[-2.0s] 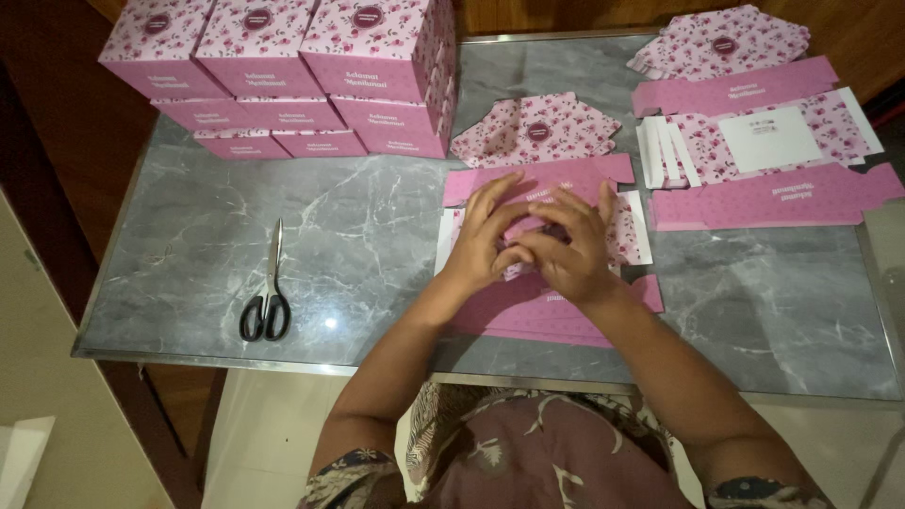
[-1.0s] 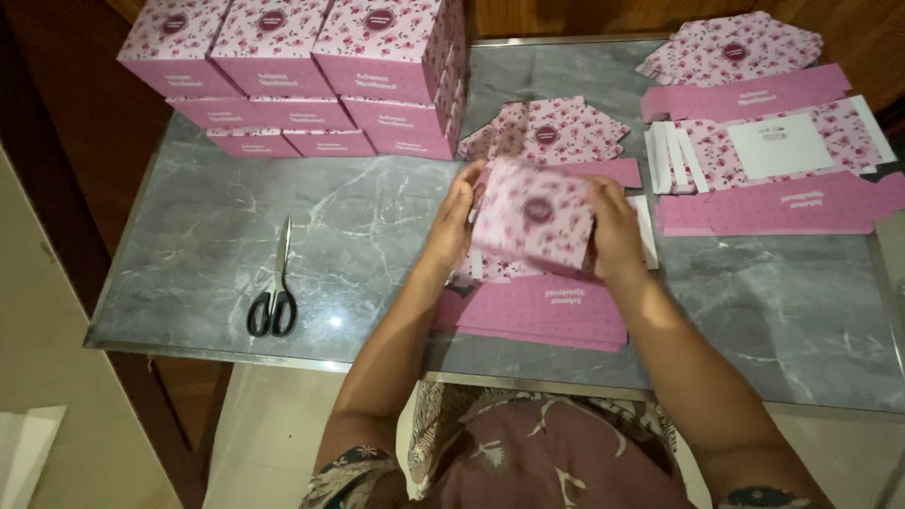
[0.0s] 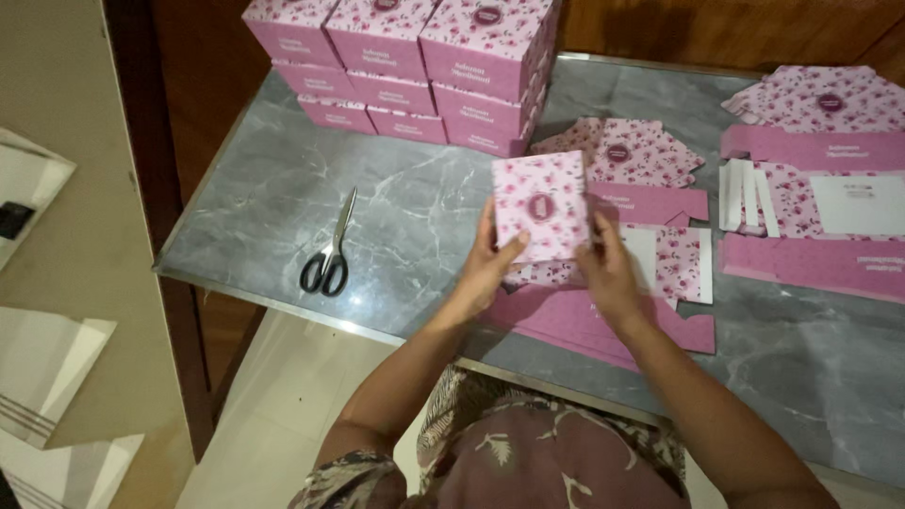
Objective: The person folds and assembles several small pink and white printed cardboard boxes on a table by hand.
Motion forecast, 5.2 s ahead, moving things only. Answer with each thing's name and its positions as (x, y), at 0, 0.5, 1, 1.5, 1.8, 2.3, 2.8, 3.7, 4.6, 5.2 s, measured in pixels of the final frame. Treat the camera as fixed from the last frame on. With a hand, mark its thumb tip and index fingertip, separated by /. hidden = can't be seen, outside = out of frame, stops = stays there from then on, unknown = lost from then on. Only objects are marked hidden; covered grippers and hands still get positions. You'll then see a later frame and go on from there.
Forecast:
assembled pink floral box: (542, 208) (425, 171) (398, 156) stops
flat pink floral box blank with brown inside: (608, 236) (608, 236) (608, 236) (619, 237) (618, 248) (624, 256) (620, 247) (621, 252) (613, 232) (614, 238)
left hand: (523, 237)/(494, 201) (405, 180)/(358, 151) (421, 192)/(411, 161) (544, 280)/(553, 230) (552, 304)/(555, 254) (492, 268)/(504, 245) (545, 268)/(537, 230) (542, 293)/(549, 284) (544, 300)/(502, 241) (563, 272)/(560, 226)
right hand: (577, 245)/(590, 215) (559, 265)/(552, 239) (582, 255)/(577, 233) (615, 294)/(627, 247) (587, 336)/(594, 292) (576, 341)/(577, 324) (600, 310)/(608, 310) (631, 317)/(639, 317) (618, 284)/(628, 288) (799, 247)/(778, 227)

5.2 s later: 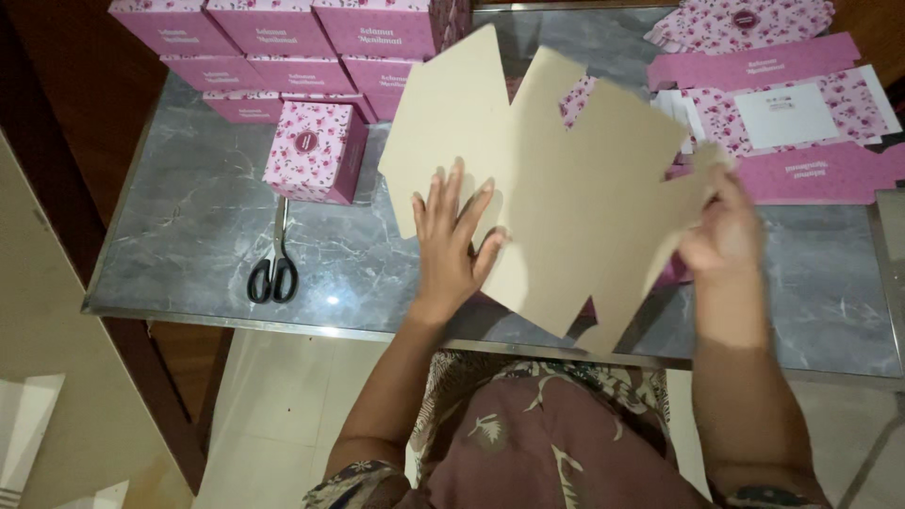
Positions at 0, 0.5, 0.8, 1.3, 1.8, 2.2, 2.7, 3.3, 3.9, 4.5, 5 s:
flat pink floral box blank with brown inside: (552, 191) (573, 209) (630, 169) (580, 164) (564, 178) (563, 173) (563, 172) (561, 170) (553, 167) (554, 192) (549, 216)
left hand: (504, 234)/(491, 188) (608, 336)/(611, 270) (606, 305)/(630, 259) (529, 250)/(548, 220) (529, 279)/(543, 260) (525, 241)/(525, 223) (579, 229)/(583, 182) (555, 225)/(558, 183) (518, 213)/(512, 176) (506, 265)/(520, 256) (511, 263)/(526, 256)
right hand: (721, 165)/(701, 150) (719, 210)/(701, 199) (759, 240)/(739, 218) (668, 270)/(665, 248) (599, 286)/(589, 260) (600, 244)/(594, 238) (595, 226)/(589, 202) (563, 202)/(549, 169) (610, 193)/(597, 160) (616, 277)/(611, 268) (624, 275)/(622, 273)

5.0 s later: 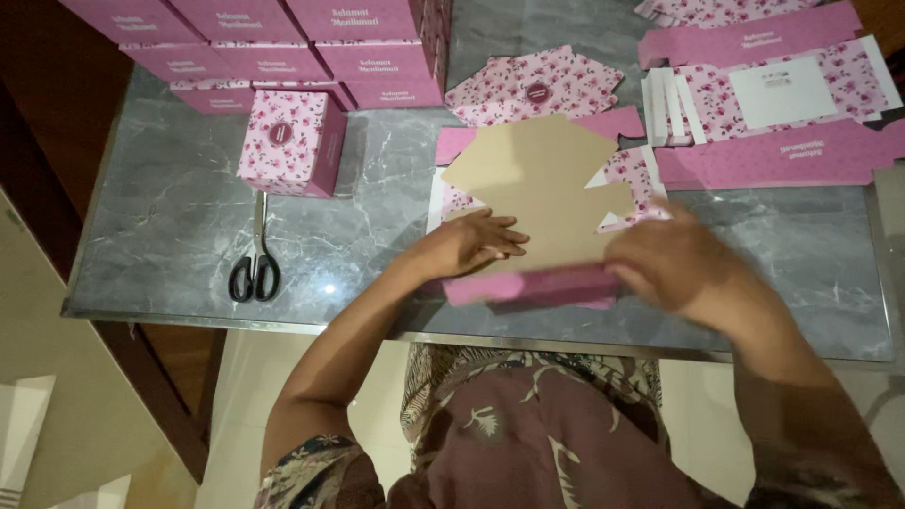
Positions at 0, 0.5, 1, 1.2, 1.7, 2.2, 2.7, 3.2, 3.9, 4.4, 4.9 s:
flat pink floral box blank with brown inside: (534, 212) (549, 198) (546, 194) (540, 193) (532, 201) (535, 201) (536, 207) (539, 167) (529, 219) (532, 225) (530, 230)
left hand: (498, 261)/(514, 253) (460, 197)/(479, 193) (558, 238)/(568, 188) (567, 235)/(569, 178) (548, 232)/(550, 191) (541, 235)/(543, 197) (460, 200)/(437, 174) (461, 204)/(417, 150) (469, 323)/(510, 317) (438, 156)/(418, 121) (453, 159)/(464, 150)
right hand: (611, 272)/(609, 270) (568, 142)/(580, 131) (562, 153)/(568, 138) (561, 149)/(560, 115) (552, 188)/(534, 162) (542, 203)/(526, 171) (595, 169)/(608, 127) (714, 141)/(724, 86) (568, 268)/(539, 208) (551, 260)/(525, 196) (518, 248)/(498, 205)

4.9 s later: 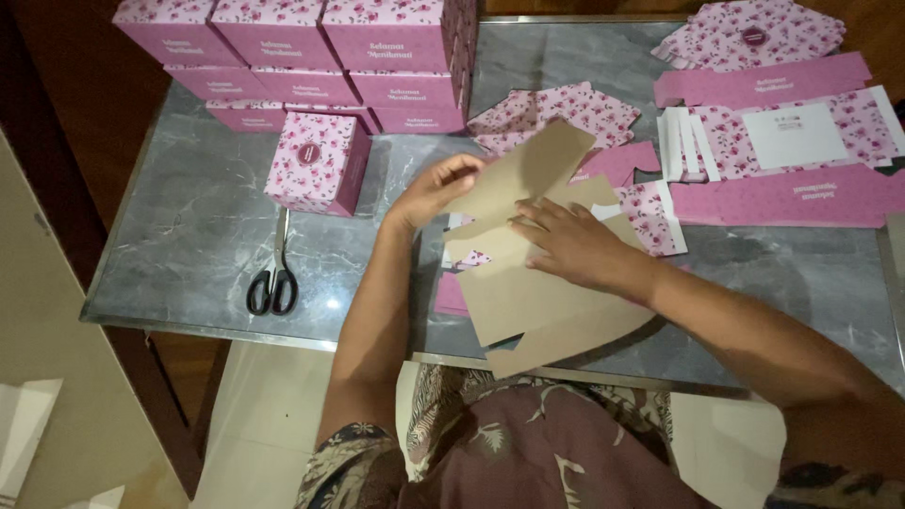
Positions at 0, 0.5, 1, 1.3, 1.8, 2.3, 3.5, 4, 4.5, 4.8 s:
flat pink floral box blank with brown inside: (544, 250) (554, 270) (562, 278) (560, 278) (553, 281) (563, 278) (556, 190) (548, 195) (568, 178) (577, 181)
left hand: (473, 178)/(483, 170) (532, 184)/(550, 176) (547, 272)/(558, 229) (548, 282)/(559, 230) (534, 284)/(531, 219) (498, 285)/(494, 214) (489, 270)/(512, 261) (486, 317)/(494, 296) (453, 281)/(459, 259) (489, 286)/(501, 276)
right hand: (533, 267)/(515, 225) (528, 267)/(514, 224) (613, 247)/(600, 239) (594, 216)/(582, 186) (553, 243)/(564, 192) (642, 226)/(658, 179) (564, 303)/(547, 272) (531, 293)/(504, 278) (550, 288)/(545, 273) (545, 311)/(549, 289)

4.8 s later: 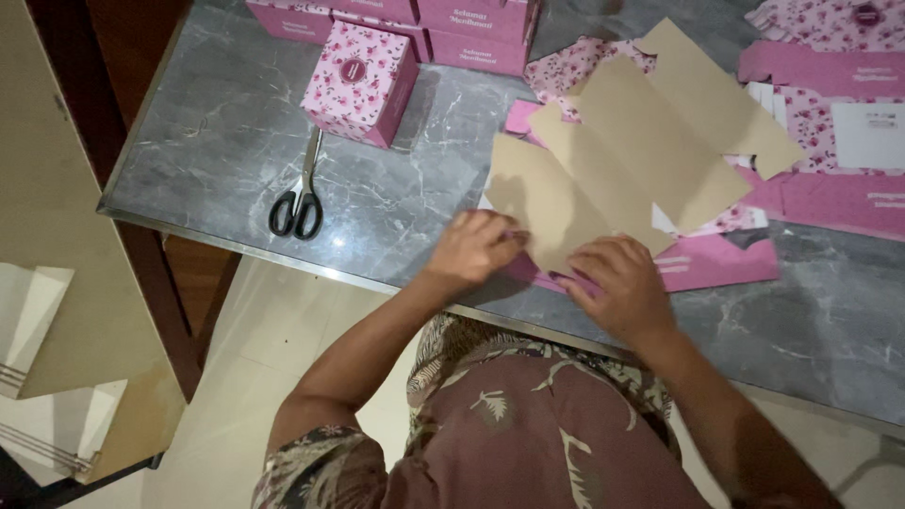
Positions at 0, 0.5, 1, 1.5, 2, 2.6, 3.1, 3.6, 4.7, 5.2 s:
flat pink floral box blank with brown inside: (629, 153) (609, 137) (596, 153) (593, 157) (596, 156) (595, 155) (590, 160) (533, 185) (655, 189) (633, 174)
left hand: (510, 251)/(526, 243) (539, 260)/(567, 245) (517, 279)/(536, 265) (503, 278)/(523, 267) (520, 254)/(519, 251) (523, 338)/(546, 262) (517, 289)/(524, 259) (448, 244)/(452, 248) (505, 176)/(535, 163) (517, 211)/(554, 196)
right hand: (566, 287)/(574, 264) (619, 257)/(619, 254) (571, 303)/(576, 283) (568, 295)/(571, 289) (575, 280)/(588, 276) (574, 294)/(556, 271) (566, 299)/(565, 289) (666, 242)/(684, 209) (665, 271)/(663, 250) (576, 266)/(573, 240)

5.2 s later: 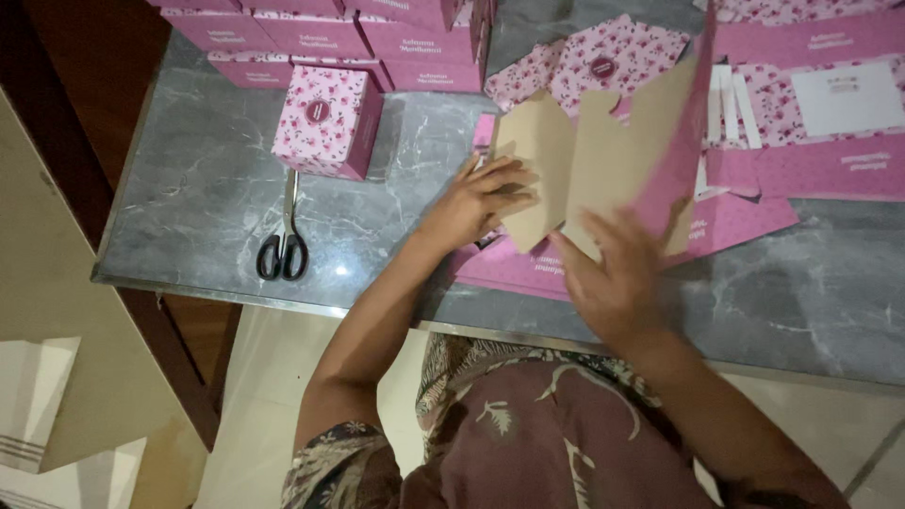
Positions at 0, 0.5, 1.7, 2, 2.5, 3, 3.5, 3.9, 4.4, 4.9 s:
flat pink floral box blank with brown inside: (608, 167) (636, 167) (647, 172) (643, 179) (623, 157) (626, 152) (628, 152) (628, 154) (608, 157) (587, 170)
left hand: (503, 218)/(535, 198) (496, 227)/(525, 193) (513, 206)/(498, 190) (503, 204)/(496, 193) (493, 215)/(493, 202) (554, 215)/(564, 174) (551, 194)/(559, 154) (545, 200)/(553, 150) (523, 203)/(537, 169) (569, 287)/(578, 248)
right hand: (565, 265)/(558, 239) (558, 231)/(560, 220) (552, 211)/(561, 195) (581, 251)/(578, 207) (592, 244)/(580, 211) (589, 213)/(586, 202) (586, 192)/(594, 171) (620, 222)/(622, 177) (641, 258)/(628, 223) (629, 260)/(617, 241)

